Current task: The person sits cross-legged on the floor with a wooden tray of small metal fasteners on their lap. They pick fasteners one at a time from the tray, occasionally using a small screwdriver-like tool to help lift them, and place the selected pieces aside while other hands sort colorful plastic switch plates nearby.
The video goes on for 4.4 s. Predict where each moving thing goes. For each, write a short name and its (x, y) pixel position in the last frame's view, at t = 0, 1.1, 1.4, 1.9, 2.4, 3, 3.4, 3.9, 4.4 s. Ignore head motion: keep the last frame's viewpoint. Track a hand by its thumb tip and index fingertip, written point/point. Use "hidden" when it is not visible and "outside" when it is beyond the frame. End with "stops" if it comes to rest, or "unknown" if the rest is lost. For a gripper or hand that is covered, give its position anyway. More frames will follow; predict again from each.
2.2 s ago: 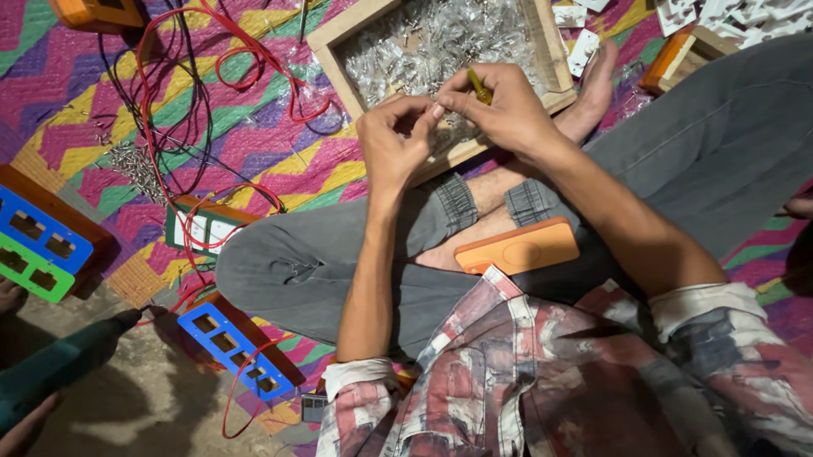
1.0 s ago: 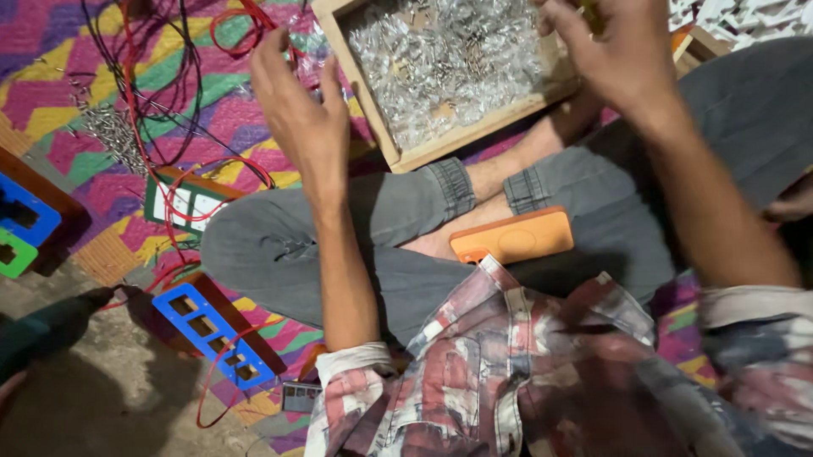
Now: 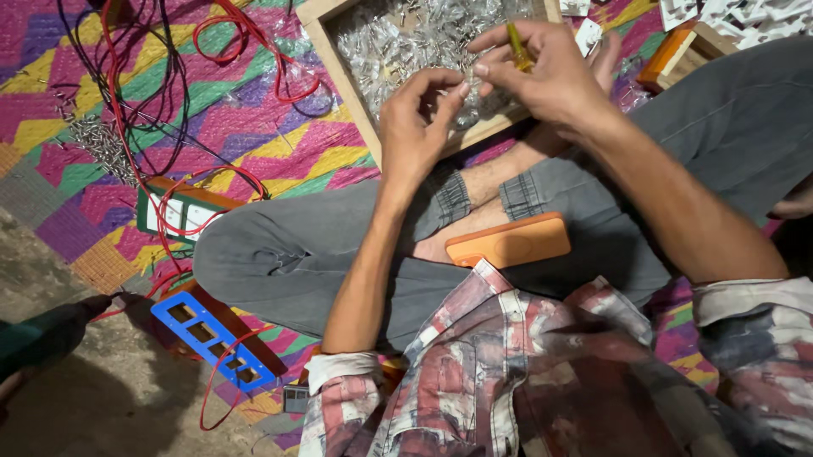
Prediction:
small yellow screwdriver: (517, 44) (495, 67) (498, 63) (500, 59) hidden hidden hidden hidden hidden
small clear plastic screw packet: (469, 84) (451, 83) (453, 78) (456, 77) (441, 74) (443, 82) (446, 81) (436, 78) (436, 75)
left hand: (460, 89)/(456, 78) (443, 84)/(441, 75) (445, 85)/(440, 78) (455, 89)/(451, 78) (425, 78)/(423, 73) (437, 86)/(428, 78) (439, 81)/(432, 72) (418, 87)/(423, 72) (418, 87)/(421, 58)
right hand: (479, 69)/(473, 51) (458, 92)/(458, 73) (463, 81)/(466, 69) (464, 75)/(462, 69) (463, 68)/(459, 58) (464, 97)/(454, 60) (464, 91)/(458, 80) (447, 92)/(450, 86) (444, 89)/(445, 83)

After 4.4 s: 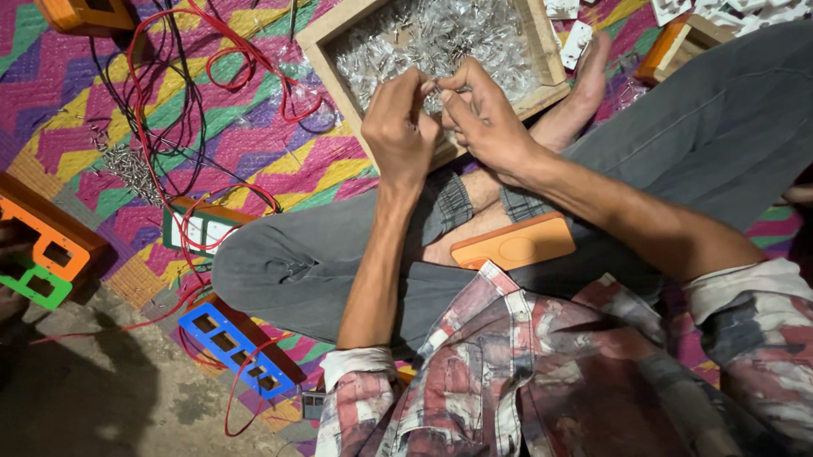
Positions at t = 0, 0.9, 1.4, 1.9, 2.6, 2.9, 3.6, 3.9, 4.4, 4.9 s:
small yellow screwdriver: hidden hidden hidden hidden (472, 86) (461, 99) (466, 100) (483, 79) (479, 76) (472, 82)
small clear plastic screw packet: (433, 86) (429, 87) (445, 80) (381, 97) (424, 92) (418, 99) (422, 103) (413, 92) (427, 77) (432, 82)
left hand: (416, 98)/(416, 72) (423, 80)/(420, 78) (430, 80)/(431, 80) (384, 90)/(382, 90) (413, 84)/(410, 85) (414, 85)/(399, 86) (419, 91)/(384, 105) (410, 85)/(382, 100) (418, 85)/(408, 67) (428, 85)/(422, 73)
right hand: (442, 99)/(442, 93) (442, 96)/(440, 92) (452, 79)/(457, 72) outside (435, 101)/(446, 92) (427, 115)/(441, 103) (429, 111)/(442, 106) (440, 87)/(443, 79) stops

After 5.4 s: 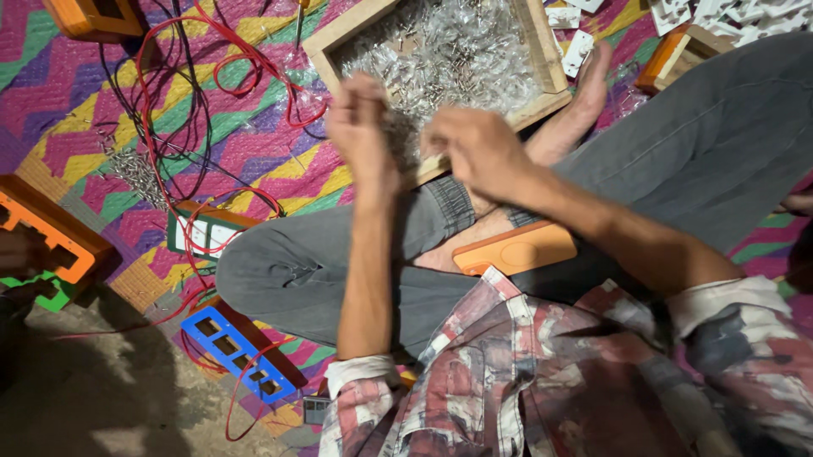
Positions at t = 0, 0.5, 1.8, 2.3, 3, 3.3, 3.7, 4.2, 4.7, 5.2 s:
small yellow screwdriver: hidden hidden (475, 97) (453, 103) (544, 32) (550, 26) (510, 51) (469, 79) (466, 85) (471, 79)
small clear plastic screw packet: (426, 87) (415, 84) (425, 101) (433, 101) (316, 93) hidden hidden hidden hidden hidden
left hand: (373, 79)/(381, 82) (402, 85)/(408, 76) (420, 101)/(418, 98) (428, 103)/(424, 101) (313, 91)/(309, 92) (283, 109)/(221, 89) (387, 85)/(370, 72) (416, 87)/(416, 81) (413, 91)/(413, 93) (434, 94)/(435, 84)

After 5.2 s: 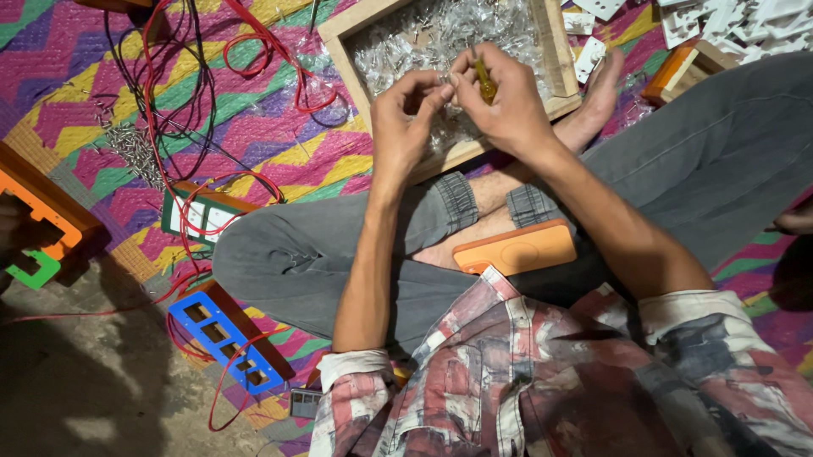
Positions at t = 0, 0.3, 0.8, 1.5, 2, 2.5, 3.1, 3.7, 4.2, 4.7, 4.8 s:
small yellow screwdriver: (483, 77) (480, 78) (472, 82) hidden hidden (529, 45) (481, 88) (460, 121) (480, 95) (481, 86) (478, 87)
small clear plastic screw packet: (448, 80) (438, 82) (443, 80) (440, 85) (458, 118) (433, 84) (436, 89) (419, 102) (435, 94) stops
left hand: (445, 90)/(446, 81) (433, 88)/(433, 82) (440, 84)/(440, 77) (423, 86)/(424, 78) (437, 117)/(445, 102) (428, 87)/(422, 74) (430, 89)/(431, 89) (413, 92)/(410, 84) (430, 95)/(424, 94) (431, 91)/(427, 90) (429, 91)/(425, 87)
right hand: (452, 81)/(455, 77) (447, 87)/(444, 76) (448, 85)/(451, 81) (455, 93)/(447, 82) (488, 49)/(489, 48) (510, 43)/(504, 44) (448, 92)/(451, 84) (434, 115)/(430, 110) (443, 96)/(448, 85) (447, 88)/(449, 87) (446, 90)/(440, 84)

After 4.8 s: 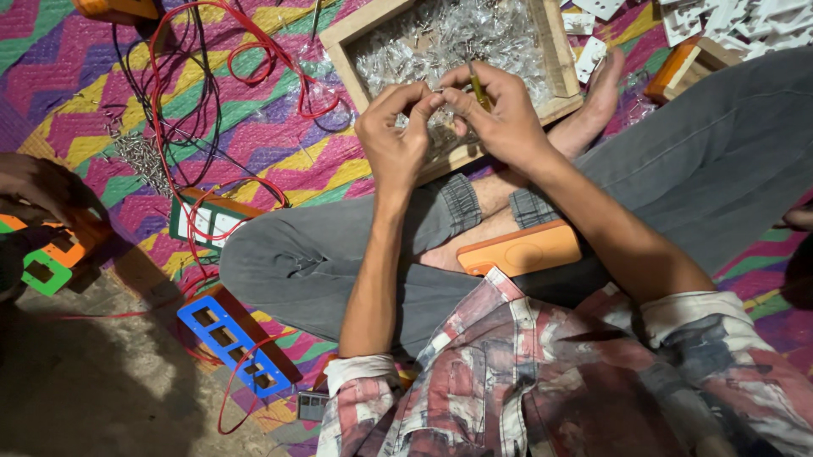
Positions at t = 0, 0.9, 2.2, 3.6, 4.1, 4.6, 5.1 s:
small yellow screwdriver: (479, 89) (491, 72) (518, 75) hidden hidden (515, 58) (502, 81)
small clear plastic screw packet: (438, 93) (308, 78) hidden hidden hidden hidden hidden
small clear plastic screw packet: hidden hidden (471, 102) (453, 96) (449, 94) (437, 92) (455, 90)
left hand: (430, 94)/(426, 90) (308, 91)/(300, 72) (461, 104)/(460, 100) (435, 98)/(434, 90) (429, 124)/(439, 92) (437, 98)/(434, 90) (448, 97)/(448, 88)
right hand: (447, 93)/(442, 88) (469, 69)/(463, 68) (480, 102)/(480, 84) (472, 109)/(457, 86) (474, 91)/(469, 80) (482, 61)/(472, 44) (463, 92)/(466, 87)

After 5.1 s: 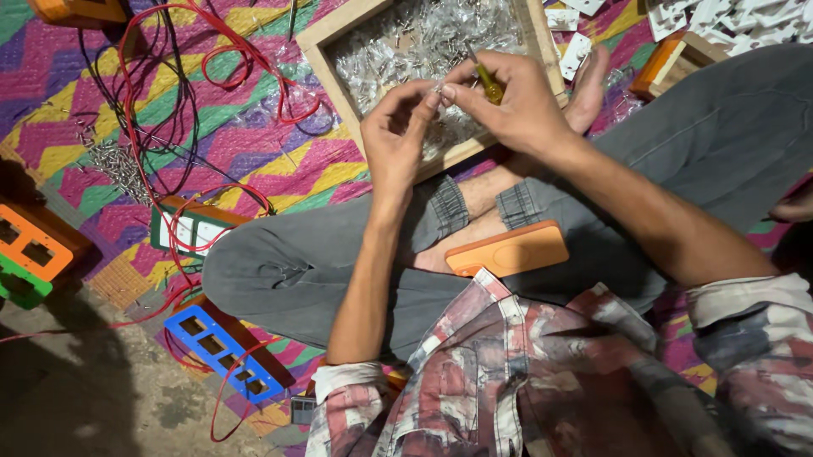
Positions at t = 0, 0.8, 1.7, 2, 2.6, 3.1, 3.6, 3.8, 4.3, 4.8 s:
small yellow screwdriver: (486, 80) hidden (466, 96) (478, 97) (466, 80) (468, 93) (467, 91) (471, 88) (472, 85) (457, 91)
small clear plastic screw packet: (440, 90) (428, 97) (422, 107) (426, 95) (285, 84) hidden hidden hidden hidden hidden
left hand: (433, 97)/(432, 87) (419, 102)/(426, 92) (418, 110)/(418, 110) (417, 103)/(415, 102) (289, 92)/(284, 93) (337, 84)/(312, 58) (430, 99)/(429, 96) (423, 100)/(420, 100) (414, 89)/(421, 90) (438, 101)/(438, 91)
right hand: (448, 92)/(451, 86) outside (432, 110)/(427, 97) (442, 92)/(435, 88) (454, 95)/(459, 81) (465, 108)/(473, 100) (444, 104)/(446, 108) (440, 101)/(438, 97) (439, 102)/(443, 99) (444, 102)/(456, 84)

